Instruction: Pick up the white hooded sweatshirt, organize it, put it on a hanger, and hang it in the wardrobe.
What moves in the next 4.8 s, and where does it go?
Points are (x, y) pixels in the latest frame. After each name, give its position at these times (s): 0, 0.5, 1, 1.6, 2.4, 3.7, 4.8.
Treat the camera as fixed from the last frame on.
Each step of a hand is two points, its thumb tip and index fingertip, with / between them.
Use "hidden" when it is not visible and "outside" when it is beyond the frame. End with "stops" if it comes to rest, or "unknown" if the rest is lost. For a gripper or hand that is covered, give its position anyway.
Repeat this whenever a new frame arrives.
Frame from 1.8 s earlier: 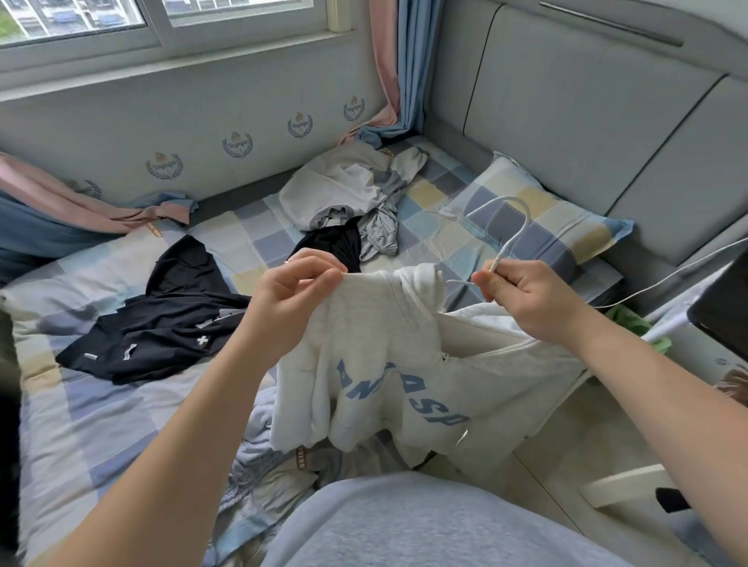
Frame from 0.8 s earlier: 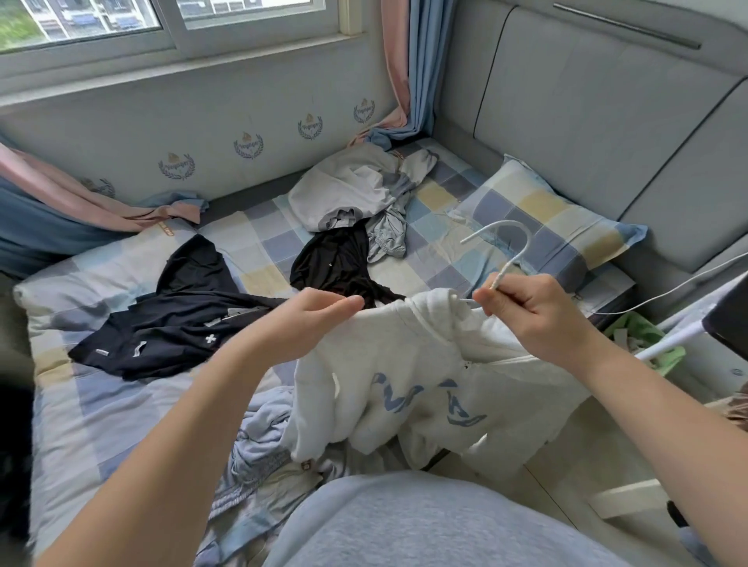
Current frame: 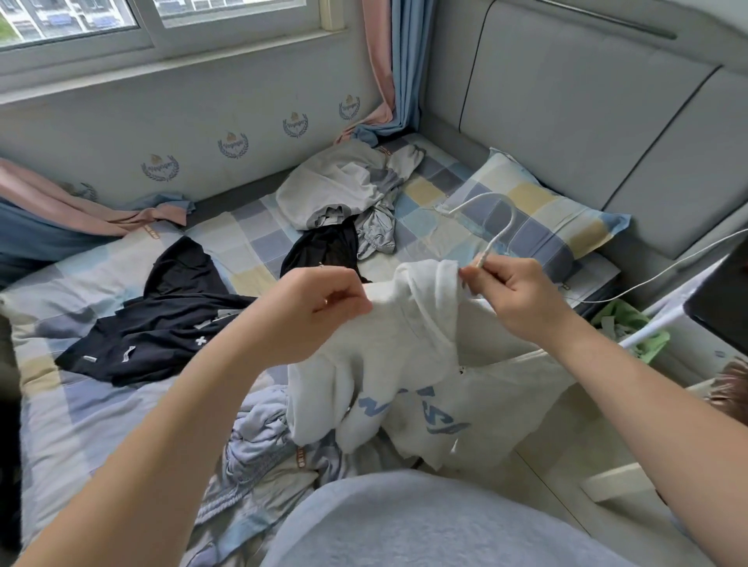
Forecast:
white hooded sweatshirt: (415, 374) (417, 372) (399, 374) (384, 369) (377, 321) (431, 331) outside
white wire hanger: (482, 260) (475, 257) (479, 262) (406, 244) (320, 177) (454, 211) hidden
left hand: (368, 303)/(358, 316) (353, 319)/(348, 271) (265, 255)/(249, 290) (333, 274)/(303, 295) (273, 235)/(242, 269) (356, 231)/(365, 230) outside
right hand: (461, 269)/(474, 298) (457, 261)/(463, 291) (462, 273)/(480, 302) (440, 282)/(440, 268) (538, 220)/(522, 233) (532, 238)/(528, 265) unknown

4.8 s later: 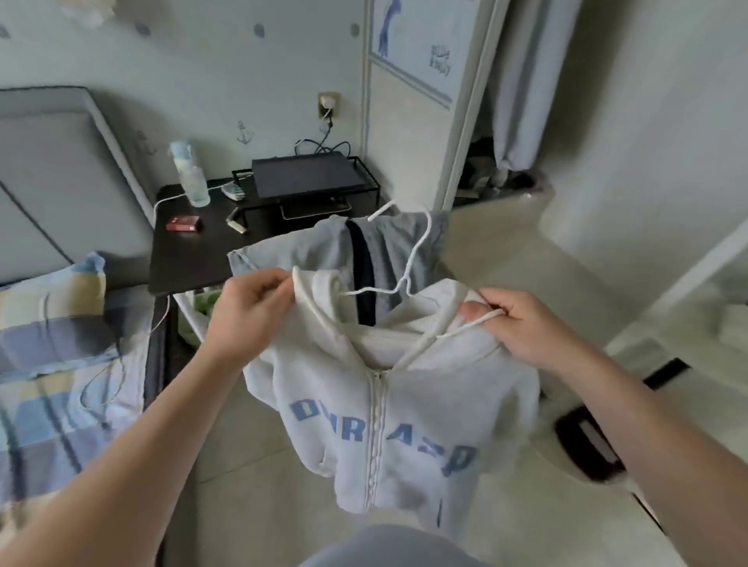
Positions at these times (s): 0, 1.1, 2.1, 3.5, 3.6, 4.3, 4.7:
white hooded sweatshirt: (386, 397) (544, 207) outside outside outside outside outside
white wire hanger: (406, 281) (632, 67) outside outside outside outside outside
left hand: (294, 283)/(303, 297) (539, 166)/(550, 162) outside outside outside outside outside
right hand: (458, 308)/(472, 327) (618, 139)/(618, 127) outside outside outside outside outside

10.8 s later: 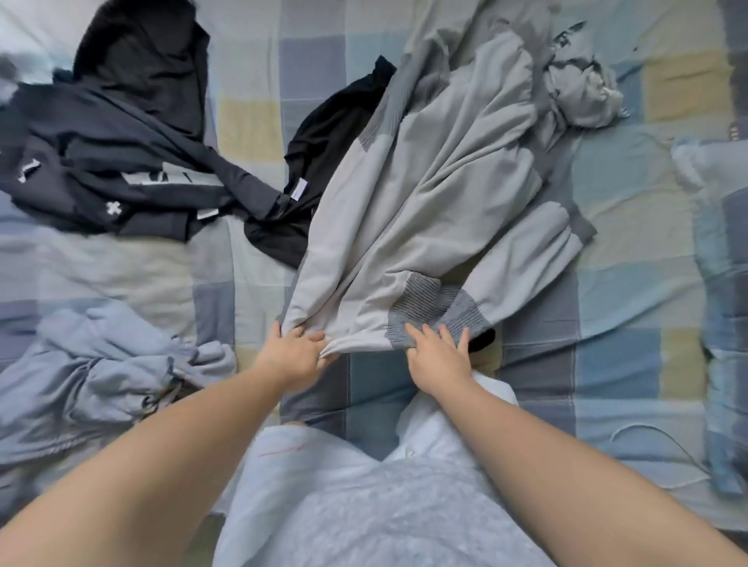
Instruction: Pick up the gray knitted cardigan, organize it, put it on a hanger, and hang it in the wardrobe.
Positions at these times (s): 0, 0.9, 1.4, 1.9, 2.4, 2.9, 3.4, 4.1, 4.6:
gray knitted cardigan: (427, 210) (459, 201) (462, 188) (470, 198) (425, 220) (178, 478) hidden hidden hidden
left hand: (334, 353)/(332, 343) (471, 181)/(480, 144) (488, 132)/(489, 117) (480, 124)/(479, 123) (407, 292)/(418, 299) (145, 415)/(169, 416) unknown
right hand: (412, 344)/(408, 319) (525, 173)/(543, 139) (504, 146)/(515, 139) (524, 140)/(519, 155) (506, 249)/(513, 267) (302, 487)/(293, 537) unknown

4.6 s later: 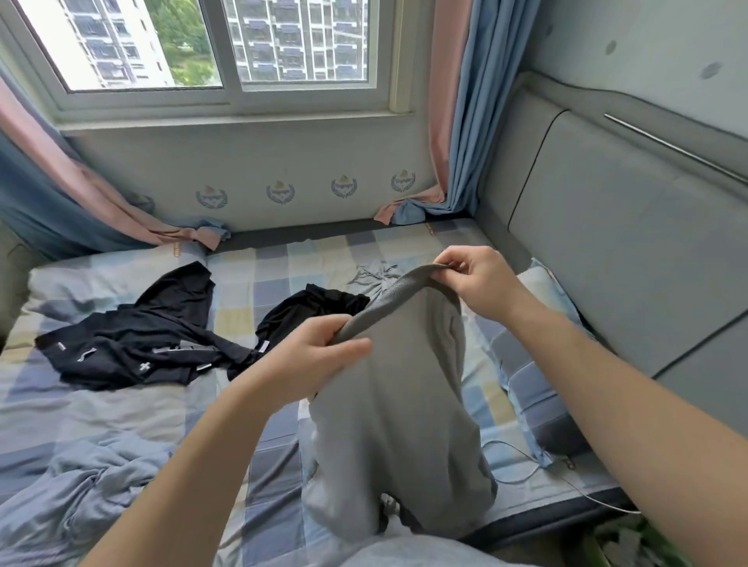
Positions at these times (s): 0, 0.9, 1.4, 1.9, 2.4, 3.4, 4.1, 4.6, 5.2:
gray knitted cardigan: (397, 409) (393, 436) (402, 405) (451, 421) (385, 414) (423, 408) (396, 435) (391, 401) (418, 428)
left hand: (373, 346)/(353, 356) (358, 266)/(367, 266) (312, 289)/(317, 289) (412, 317)/(419, 323) (349, 281)/(359, 290) (399, 376)/(414, 389) (361, 305)/(368, 314) (351, 277)/(367, 283) (414, 378)/(405, 365)
right hand: (431, 273)/(431, 277) (367, 346)/(374, 344) (448, 320)/(439, 321) (426, 300)/(430, 290) (457, 374)/(452, 366) (445, 253)/(441, 259) (402, 368)/(403, 359) (399, 409)/(393, 410) (436, 325)/(428, 341)

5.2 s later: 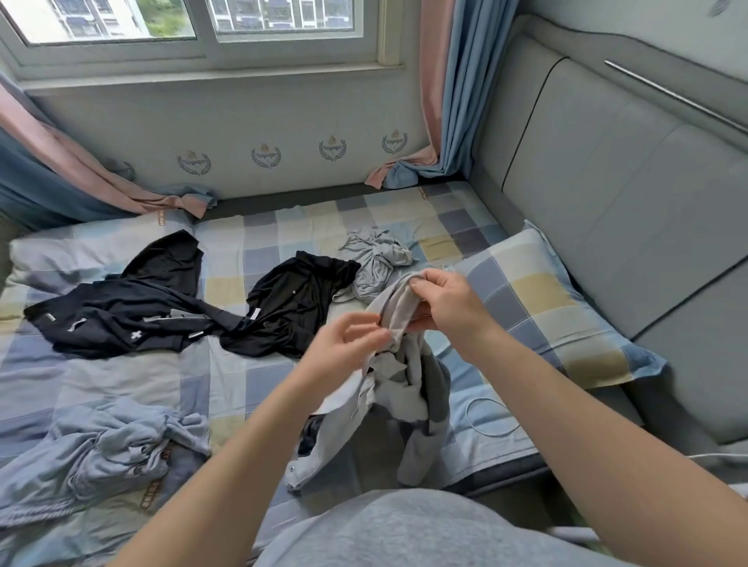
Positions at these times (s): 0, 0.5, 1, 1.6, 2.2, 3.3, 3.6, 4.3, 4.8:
gray knitted cardigan: (392, 380) (397, 367) (364, 415) (369, 402) (419, 389) (360, 374) (330, 375) outside outside
left hand: (390, 332)/(383, 321) (368, 328)/(373, 347) (353, 311)/(363, 326) (315, 324)/(326, 343) (381, 321)/(382, 336) (279, 314)/(271, 332) (296, 301)/(288, 314) (307, 482)/(322, 504) unknown
right hand: (413, 281)/(404, 296) (418, 262)/(408, 264) (362, 369)/(370, 377) (401, 337)/(399, 349) (402, 277)/(395, 298) (428, 284)/(413, 296) (434, 297)/(410, 298) outside outside

